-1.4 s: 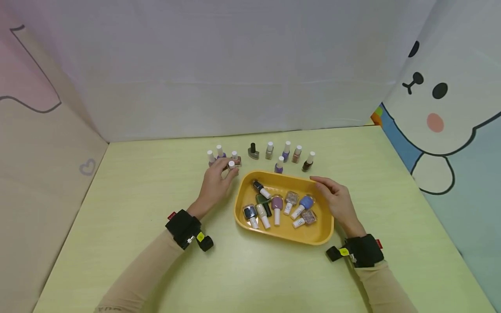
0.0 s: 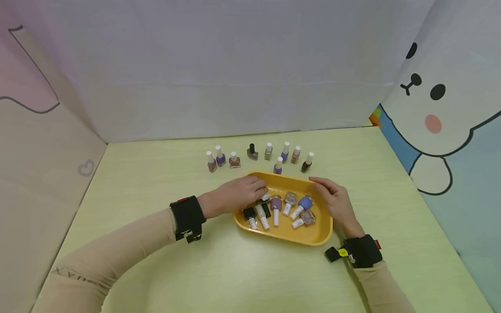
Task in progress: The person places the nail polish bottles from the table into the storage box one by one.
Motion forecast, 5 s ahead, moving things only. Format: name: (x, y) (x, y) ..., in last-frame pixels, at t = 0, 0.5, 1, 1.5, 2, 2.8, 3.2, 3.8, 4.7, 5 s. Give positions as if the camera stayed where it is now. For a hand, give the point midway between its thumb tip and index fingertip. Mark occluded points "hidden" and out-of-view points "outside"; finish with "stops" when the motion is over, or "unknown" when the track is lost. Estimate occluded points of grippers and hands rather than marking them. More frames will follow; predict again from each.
left hand: (262, 194) (260, 196) (263, 197) (263, 196) (262, 192) (228, 159) (214, 154) (214, 160) (212, 159) (217, 157)

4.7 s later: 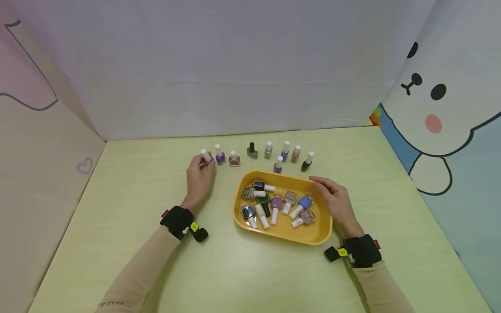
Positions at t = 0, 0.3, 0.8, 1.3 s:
mauve nail polish bottle: (207, 157) (211, 155) (228, 157) (250, 168)
left hand: (211, 158) (217, 155) (232, 159) (250, 169)

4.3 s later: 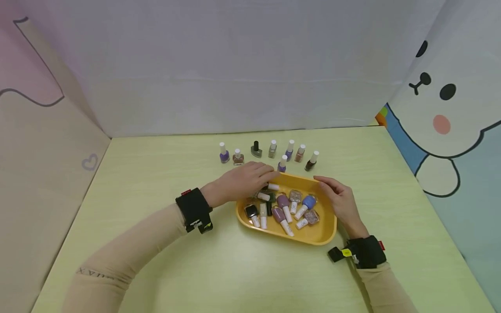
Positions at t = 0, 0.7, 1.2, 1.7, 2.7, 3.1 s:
left hand: (271, 180) (257, 170) (253, 170) stops
right hand: (317, 180) (317, 180) (317, 180) (317, 179) (292, 162) (281, 160)

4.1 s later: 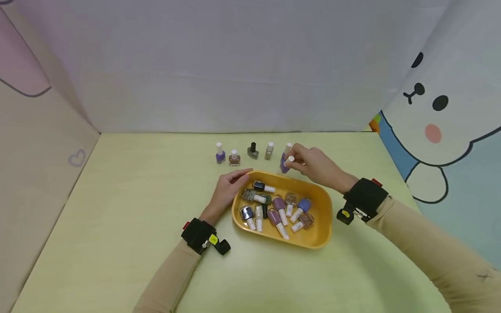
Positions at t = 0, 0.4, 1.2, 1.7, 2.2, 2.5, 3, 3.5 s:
purple nail polish bottle: hidden (286, 175) (279, 196) (281, 199) (280, 200) (283, 206) stops

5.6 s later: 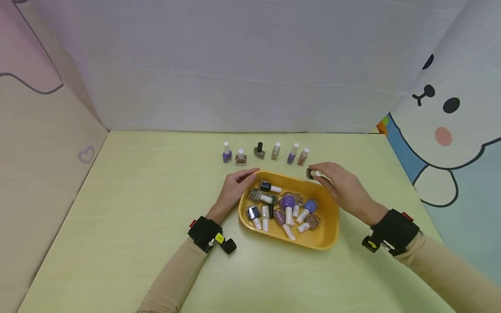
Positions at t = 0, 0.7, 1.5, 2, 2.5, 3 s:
dark brown nail polish bottle: (314, 174) (300, 193) (299, 205) (304, 207) (304, 210) (303, 213)
right hand: (313, 175) (301, 209) (302, 224) (304, 227) (305, 219) (302, 172)

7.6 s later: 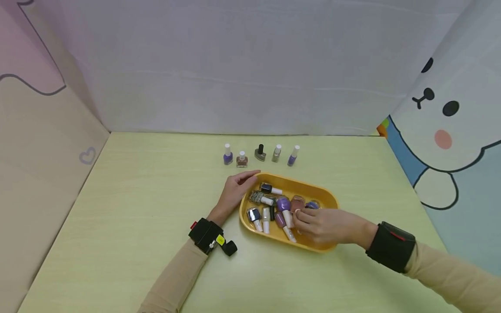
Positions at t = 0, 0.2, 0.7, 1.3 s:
dusty pink nail polish bottle: (297, 205) (297, 207) (297, 209) (298, 215)

